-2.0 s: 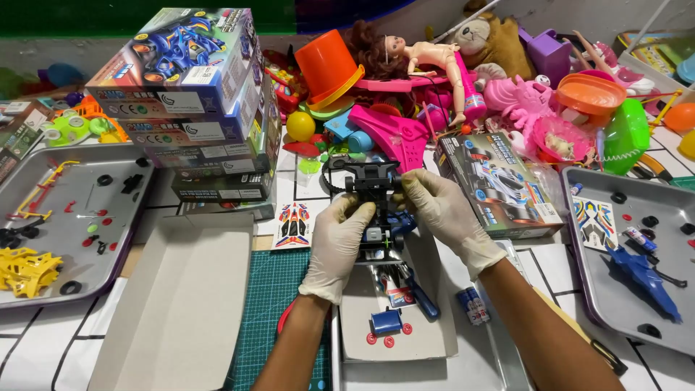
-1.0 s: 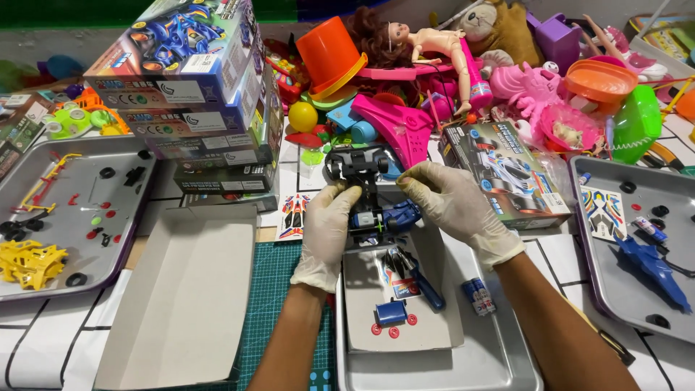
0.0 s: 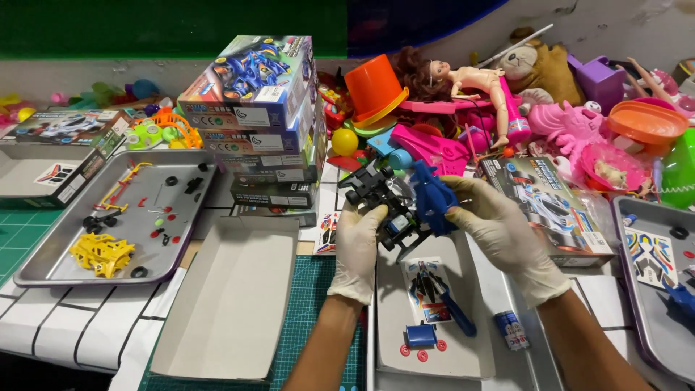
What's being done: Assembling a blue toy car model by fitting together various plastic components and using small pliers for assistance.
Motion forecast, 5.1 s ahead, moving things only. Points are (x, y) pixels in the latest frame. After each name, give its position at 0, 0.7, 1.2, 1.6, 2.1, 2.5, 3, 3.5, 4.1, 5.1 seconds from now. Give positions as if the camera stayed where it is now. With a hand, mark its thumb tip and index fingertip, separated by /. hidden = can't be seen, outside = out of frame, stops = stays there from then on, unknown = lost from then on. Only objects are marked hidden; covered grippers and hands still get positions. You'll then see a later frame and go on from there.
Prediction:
black toy car chassis: (381, 204) (389, 202) (400, 208) (400, 209) (387, 210) (391, 210) (362, 201) (368, 203) (375, 210) (364, 204)
blue car body shell: (432, 199) (420, 202) (407, 206) (408, 208) (394, 204) (395, 205) (360, 195) (363, 198) (372, 203) (353, 199)
left hand: (391, 204)/(379, 186) (408, 207)/(396, 195) (401, 202)/(401, 195) (417, 210)/(402, 200) (399, 199)/(383, 191) (414, 202)/(398, 194) (370, 195)/(365, 190) (380, 197)/(374, 191) (394, 200)/(370, 190) (396, 196)/(369, 186)
right hand: (441, 211)/(441, 176) (417, 232)/(424, 190) (412, 236)/(412, 199) (411, 238)/(412, 201) (415, 228)/(415, 196) (410, 236)/(411, 202) (421, 339)/(413, 328) (428, 335)/(413, 331) (416, 231)/(413, 223) (414, 212)/(414, 211)

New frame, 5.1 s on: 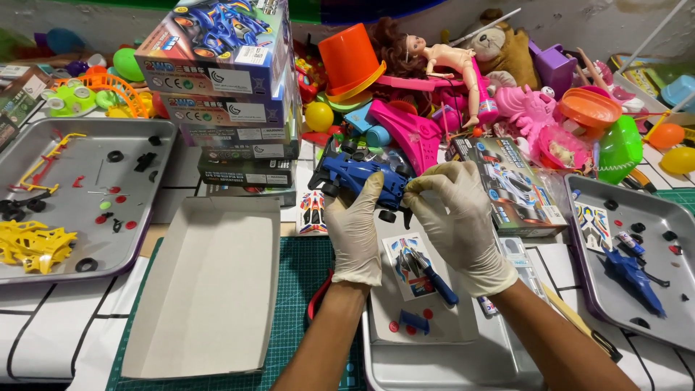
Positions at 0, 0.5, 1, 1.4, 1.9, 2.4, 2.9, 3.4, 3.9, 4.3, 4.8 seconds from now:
black toy car chassis: (359, 182) (359, 182) (360, 181) (354, 179) (363, 180) (375, 180) (387, 183) (385, 183) (381, 189) (382, 195) (388, 194)
blue car body shell: (362, 177) (361, 176) (362, 175) (354, 174) (363, 175) (382, 178) (393, 181) (390, 180) (385, 184) (386, 191) (392, 192)
blue rear spoiler piece: (414, 321) (414, 321) (414, 321) (414, 321) (439, 256) (426, 214) (433, 213) (434, 211) (440, 198) stops
left hand: (396, 174)/(361, 164) (393, 165)/(358, 158) (389, 164)/(353, 155) (382, 158)/(350, 151) (393, 169)/(368, 159) (421, 174)/(387, 156) (428, 186)/(398, 165) (428, 181)/(397, 159) (421, 185)/(385, 165) (401, 192)/(397, 177) (400, 190)/(395, 176)
right hand: (409, 190)/(412, 189) (409, 184)/(415, 186) (404, 195)/(412, 177) (424, 213)/(433, 194) (427, 281)/(433, 251) (419, 217)/(425, 192) (423, 215)/(432, 192) (428, 209)/(437, 180) (437, 206)/(447, 194) (436, 202)/(440, 195) (434, 199)/(437, 199)

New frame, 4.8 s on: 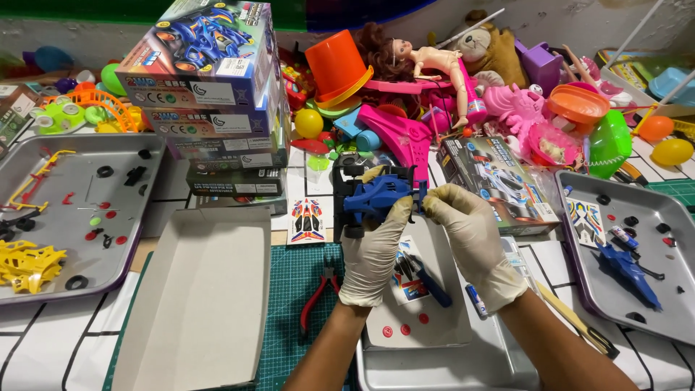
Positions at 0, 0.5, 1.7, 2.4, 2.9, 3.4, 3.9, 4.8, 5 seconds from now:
left hand: (383, 192)/(380, 178) (384, 187)/(378, 175) (390, 178)/(375, 167) (390, 166)/(369, 156) (364, 171)/(363, 160) (374, 180)/(363, 166) (394, 183)/(368, 170) (394, 184)/(381, 169) (394, 187)/(383, 170)
right hand: (418, 199)/(422, 199) (417, 204)/(420, 206) (420, 204)/(419, 205) (410, 198)/(410, 200) (408, 197)/(408, 202) (408, 197)/(409, 207) (403, 194)/(402, 204) (419, 198)/(416, 207) (412, 197)/(410, 204)

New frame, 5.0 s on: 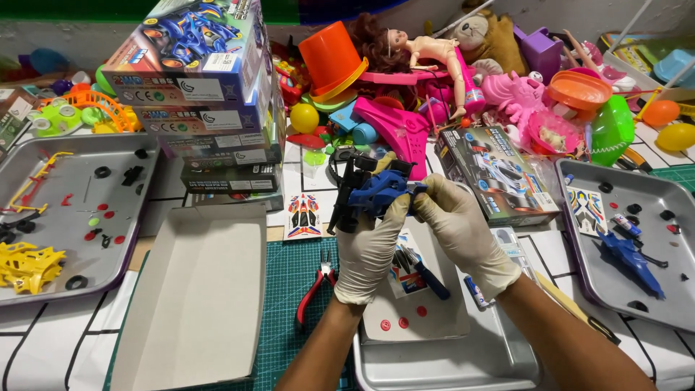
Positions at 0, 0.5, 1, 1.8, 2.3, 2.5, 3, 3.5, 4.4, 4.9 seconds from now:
black toy car chassis: (370, 192) (363, 190) (365, 190) (364, 191) (369, 193) (369, 194) (364, 189) (360, 187) (340, 181) (354, 186)
blue car body shell: (379, 190) (369, 188) (371, 189) (371, 191) (376, 192) (376, 193) (370, 187) (366, 186) (341, 177) (357, 183)
blue rear spoiler piece: (417, 195) (409, 190) (412, 190) (408, 190) (414, 196) (414, 196) (408, 189) (408, 190) (385, 190) (387, 209)
small red roller: (421, 311) (421, 311) (421, 311) (421, 311) (421, 311) (421, 311) (421, 311) (421, 311) (421, 311) (426, 264)
left hand: (388, 182)/(377, 165) (382, 181)/(377, 161) (382, 186)/(384, 164) (374, 180)/(374, 155) (397, 179)/(381, 152) (406, 184)/(385, 154) (396, 179)/(377, 155) (411, 177)/(373, 161) (377, 172)/(352, 167) (373, 178)/(369, 184)
right hand: (408, 191)/(406, 198) (404, 192)/(401, 198) (406, 190)/(405, 196) (396, 198)/(399, 183) (408, 192)/(412, 180) (405, 192)/(409, 179) (399, 184)/(403, 171) (395, 198)/(393, 203) (408, 263)/(410, 250) (426, 315)/(424, 308)

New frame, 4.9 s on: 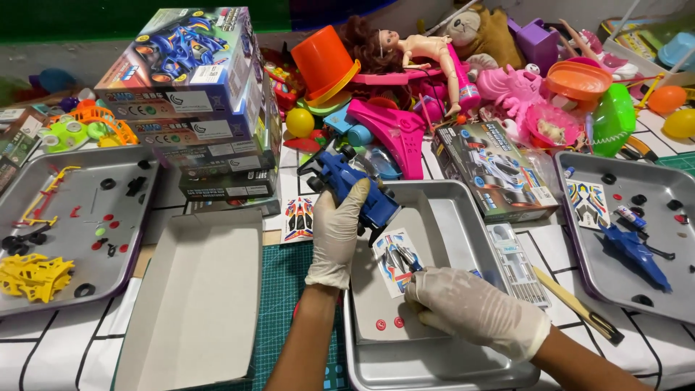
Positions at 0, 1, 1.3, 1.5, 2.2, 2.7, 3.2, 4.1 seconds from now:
black toy car chassis: (347, 189) (394, 213) (395, 213) (394, 213) (386, 204) (363, 195) (371, 209) (381, 212)
blue car body shell: (350, 186) (394, 208) (395, 207) (394, 208) (388, 200) (364, 190) (371, 201) (384, 205)
blue rear spoiler piece: (381, 211) (389, 253) (390, 253) (389, 254) (386, 246) (387, 227) (401, 228) (414, 236)
small red roller: (420, 261) (428, 164) (429, 164) (427, 166) hidden hidden hidden hidden
left hand: (365, 180)/(362, 187) (417, 212)/(406, 204) (417, 212)/(406, 205) (413, 213)/(405, 204) (403, 204)/(396, 194) (370, 186)/(360, 165) (383, 195)/(373, 173) (413, 191)/(387, 170)
right hand: (427, 314)/(424, 308) (423, 172)/(426, 162) (423, 171)/(425, 163) (423, 170)/(425, 164) (429, 177)/(440, 157) (416, 290)/(415, 287) (443, 258)/(446, 256) (390, 159)/(387, 138)

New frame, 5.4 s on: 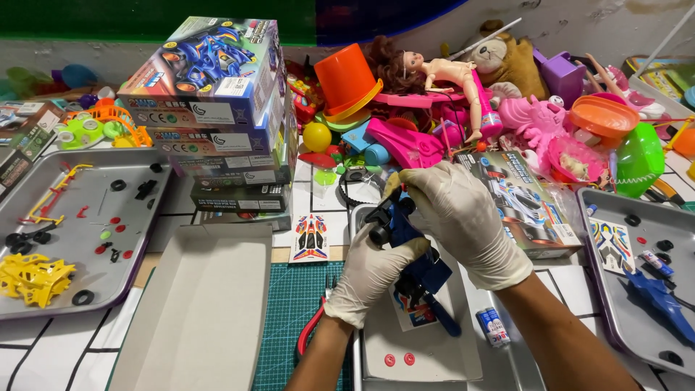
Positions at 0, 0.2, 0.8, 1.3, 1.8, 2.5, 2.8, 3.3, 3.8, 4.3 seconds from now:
left hand: (440, 229)/(427, 220) (440, 231)/(429, 225) (445, 248)/(413, 205) (442, 240)/(418, 220) (442, 247)/(417, 219) (440, 248)/(416, 222) (438, 248)/(414, 222) (433, 245)/(415, 223) (440, 244)/(421, 222) (431, 245)/(411, 221)

